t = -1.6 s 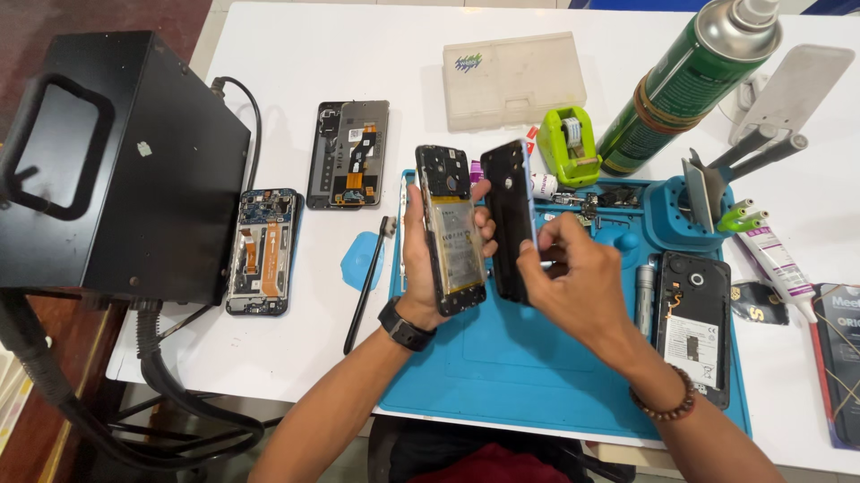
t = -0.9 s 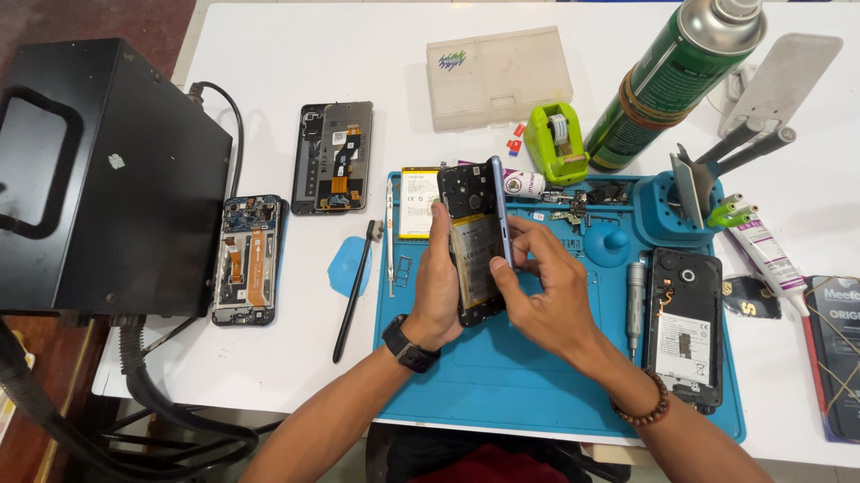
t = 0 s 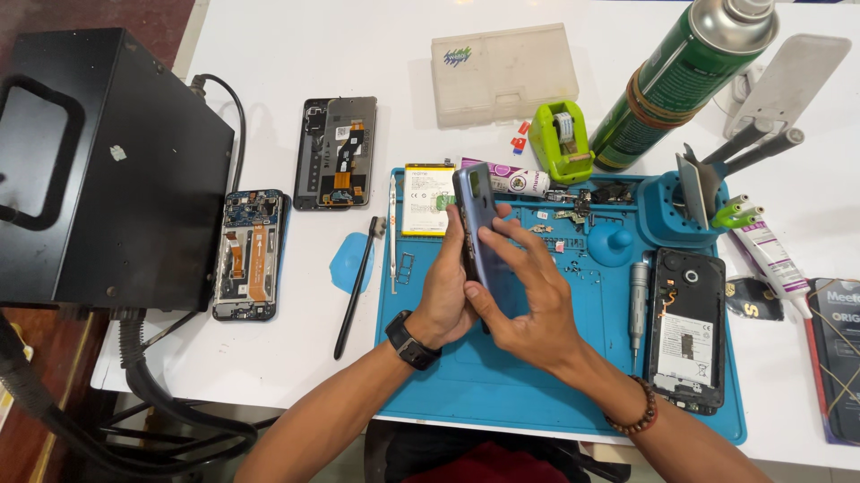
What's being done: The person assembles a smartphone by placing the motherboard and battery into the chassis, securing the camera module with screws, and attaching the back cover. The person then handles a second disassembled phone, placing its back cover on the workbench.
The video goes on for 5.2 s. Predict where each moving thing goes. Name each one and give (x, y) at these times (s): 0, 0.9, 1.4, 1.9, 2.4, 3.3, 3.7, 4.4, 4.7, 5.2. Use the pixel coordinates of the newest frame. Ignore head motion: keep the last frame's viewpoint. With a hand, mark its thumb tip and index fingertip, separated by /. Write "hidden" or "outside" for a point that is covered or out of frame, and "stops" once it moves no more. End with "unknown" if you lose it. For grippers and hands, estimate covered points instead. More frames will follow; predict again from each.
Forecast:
smartphone body with battery installed: (470, 244) (470, 248) (483, 247) (524, 293) (542, 287) (566, 252) (540, 265) (585, 202) (567, 252) (524, 289)
left hand: (444, 212)/(504, 208) (466, 213)/(462, 191) (472, 212)/(468, 188) (516, 254)/(530, 215) (544, 283)/(538, 247) (532, 283)/(535, 245) (538, 281)/(538, 244) (515, 259)/(501, 234) (538, 352)/(537, 293) (399, 276)/(399, 254)
right hand: (471, 289)/(485, 235) (489, 315)/(527, 320) (506, 326)/(550, 341) (579, 235)/(578, 266) (567, 252)/(564, 229) (589, 246)/(611, 217) (568, 260)/(571, 233) (632, 199)/(640, 176) (584, 212)/(565, 204) (530, 244)/(514, 238)

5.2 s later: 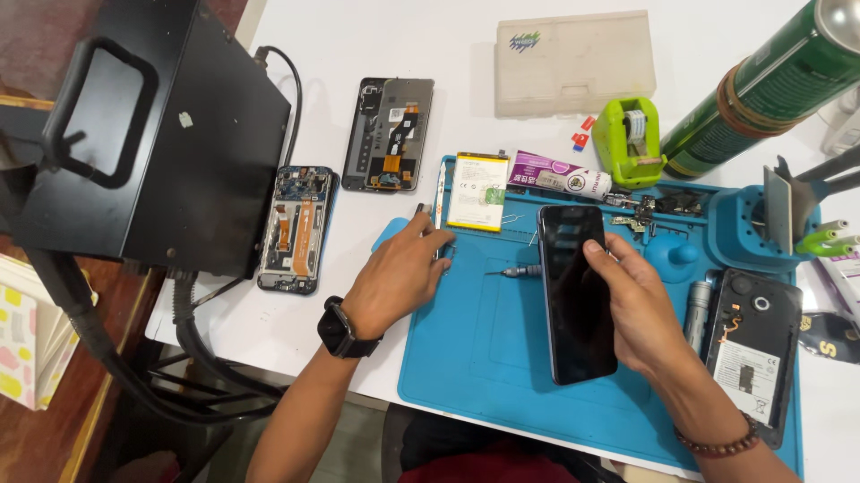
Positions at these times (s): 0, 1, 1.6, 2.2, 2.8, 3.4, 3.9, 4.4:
smartphone body with battery installed: (578, 293) (595, 282) (601, 284) (592, 295) (597, 278) (579, 282) (575, 286) (435, 251)
small SIM card tray: (447, 251) (561, 231) (564, 232) hidden hidden hidden hidden hidden
left hand: (446, 265)/(448, 243) (553, 229)/(548, 219) (539, 232)/(562, 211) (551, 244)/(571, 202) (603, 323)/(589, 228) (582, 294)/(583, 267) (562, 304)/(581, 311) (450, 324)/(395, 237)
right hand: (590, 246)/(571, 239) (591, 248)/(599, 222) (594, 254)/(605, 226) (585, 262)/(588, 233) (604, 248)/(606, 225) (659, 237)/(624, 226) (625, 253)/(619, 215) (474, 265)/(467, 239)

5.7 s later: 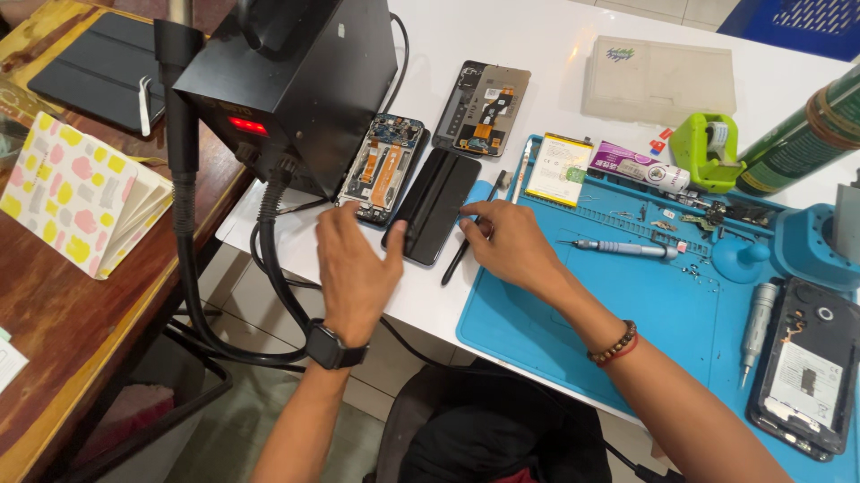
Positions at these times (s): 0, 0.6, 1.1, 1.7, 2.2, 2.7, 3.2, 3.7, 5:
phone screen chassis with orange flex cables: (380, 169) (382, 167) (382, 165) (413, 161) (565, 207) (617, 277) (625, 280) (654, 296) (653, 303)
left hand: (401, 228)/(358, 204) (373, 224)/(333, 199) (367, 220)/(327, 191) (390, 216)/(347, 184) (537, 258)/(535, 229) (622, 258)/(638, 253) (611, 246)/(667, 277) (662, 342)/(676, 278) (601, 313)/(606, 283)
right hand: (465, 223)/(463, 209) (417, 135)/(419, 111) (414, 130)/(419, 114) (452, 122)/(445, 99) (618, 167)/(609, 134) (683, 240)/(672, 203) (711, 254)/(698, 225) (750, 282)/(723, 255) (765, 287)/(750, 263)

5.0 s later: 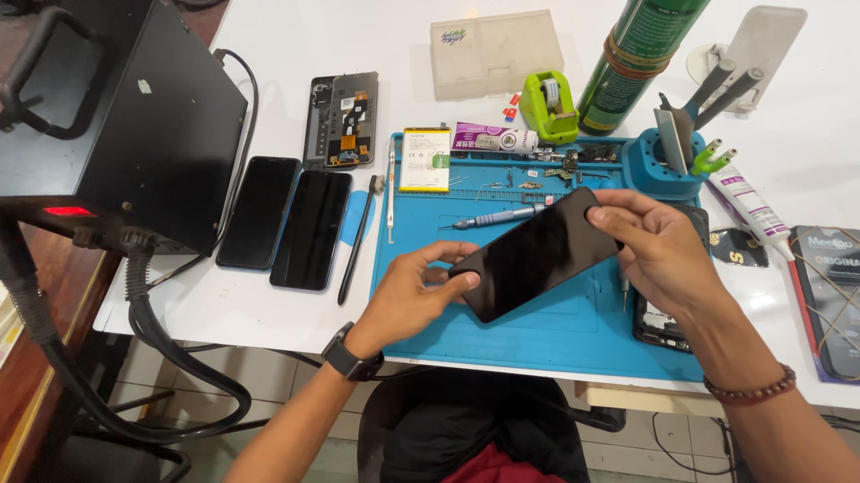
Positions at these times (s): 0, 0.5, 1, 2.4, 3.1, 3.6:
phone screen chassis with orange flex cables: (535, 255) (560, 247) (551, 267) (511, 280) stops
blue suction cup: hidden hidden hidden (593, 178) (466, 272) (463, 274)
left hand: (475, 282)/(478, 251) (535, 323)/(520, 305) (480, 295)/(461, 254) (465, 321)/(436, 279) stops
right hand: (602, 214)/(592, 195) (581, 180)/(574, 169) (489, 250)/(487, 222) (592, 187)/(599, 162) (478, 291)/(466, 260) (462, 293)/(459, 260)

